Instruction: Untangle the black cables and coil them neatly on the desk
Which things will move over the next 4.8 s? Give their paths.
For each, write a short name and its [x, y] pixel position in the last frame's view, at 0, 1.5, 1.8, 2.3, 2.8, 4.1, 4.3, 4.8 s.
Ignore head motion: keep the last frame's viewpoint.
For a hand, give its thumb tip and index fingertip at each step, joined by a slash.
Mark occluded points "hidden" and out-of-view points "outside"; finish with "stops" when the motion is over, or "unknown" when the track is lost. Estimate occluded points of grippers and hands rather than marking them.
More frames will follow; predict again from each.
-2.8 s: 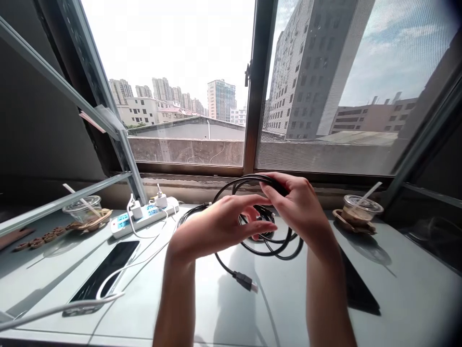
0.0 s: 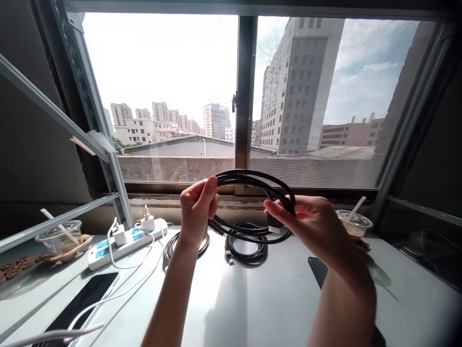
black cable: [250, 205] [251, 239] [249, 236] [250, 239] stops
left hand: [217, 178]/[206, 206] [238, 229]/[237, 222] [234, 224]/[231, 229] [232, 228]/[229, 234] [227, 241]/[223, 239] [219, 265]/[222, 267] [217, 267]/[220, 269] [216, 269]/[220, 270]
right hand: [265, 208]/[274, 222] [253, 222]/[252, 218] [251, 219]/[249, 213] [254, 218]/[254, 219] [266, 229]/[267, 226] [265, 268]/[274, 245] [265, 269]/[274, 246] [268, 277]/[275, 253]

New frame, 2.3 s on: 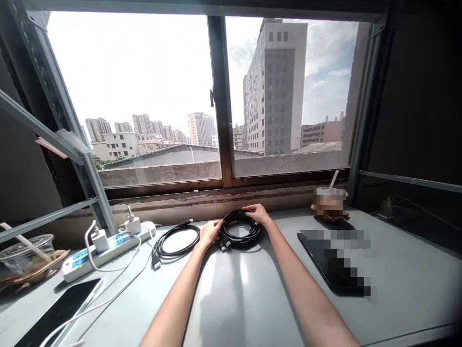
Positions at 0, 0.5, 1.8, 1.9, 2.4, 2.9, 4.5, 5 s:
black cable: [177, 241] [177, 241] [177, 241] [177, 241] [177, 241] [177, 241] [174, 245] [171, 226]
left hand: [223, 220]/[221, 228] [218, 232]/[215, 231] [211, 255]/[214, 257] [210, 257]/[213, 260] [209, 259]/[213, 261] unknown
right hand: [244, 208]/[244, 209] [256, 216]/[257, 214] [257, 250]/[264, 229] [257, 251]/[264, 230] [261, 259]/[266, 236] [262, 255]/[262, 240] [271, 219]/[265, 217] [241, 181]/[234, 183]

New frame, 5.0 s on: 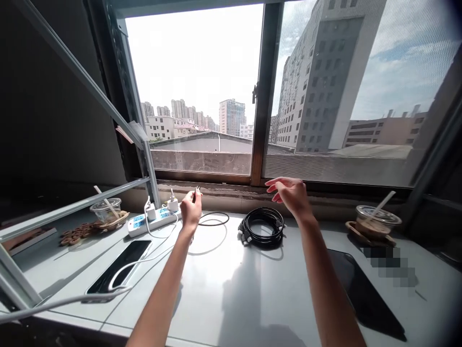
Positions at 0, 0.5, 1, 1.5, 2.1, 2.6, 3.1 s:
black cable: [205, 212] [211, 177] [234, 185] [246, 202] [242, 192] [267, 195] [270, 192]
left hand: [198, 191]/[202, 196] [201, 149]/[207, 156] [166, 157]/[170, 172] [185, 160]/[193, 178] [201, 152]/[199, 185] [281, 185]/[265, 203] [245, 202]/[227, 165]
right hand: [275, 185]/[266, 185] [229, 177]/[217, 173] [330, 155]/[314, 158] [364, 152]/[357, 147] [270, 171]/[270, 162] [271, 156]/[262, 159] [265, 172]/[267, 166]

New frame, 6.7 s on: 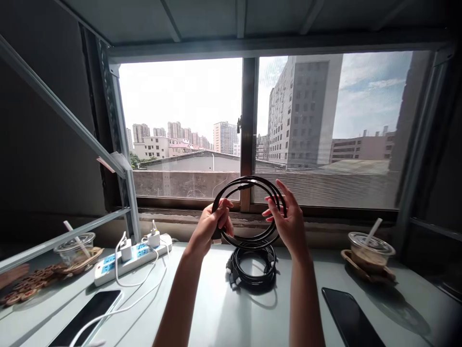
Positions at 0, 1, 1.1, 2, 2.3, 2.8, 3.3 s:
black cable: [249, 212] [238, 227] [241, 227] [236, 233] [251, 226] [257, 250] [255, 257]
left hand: [231, 201]/[231, 209] [220, 199]/[224, 211] [221, 203]/[227, 216] [224, 201]/[230, 217] [242, 216]/[239, 224] [244, 239]/[244, 234] [241, 246]/[241, 240]

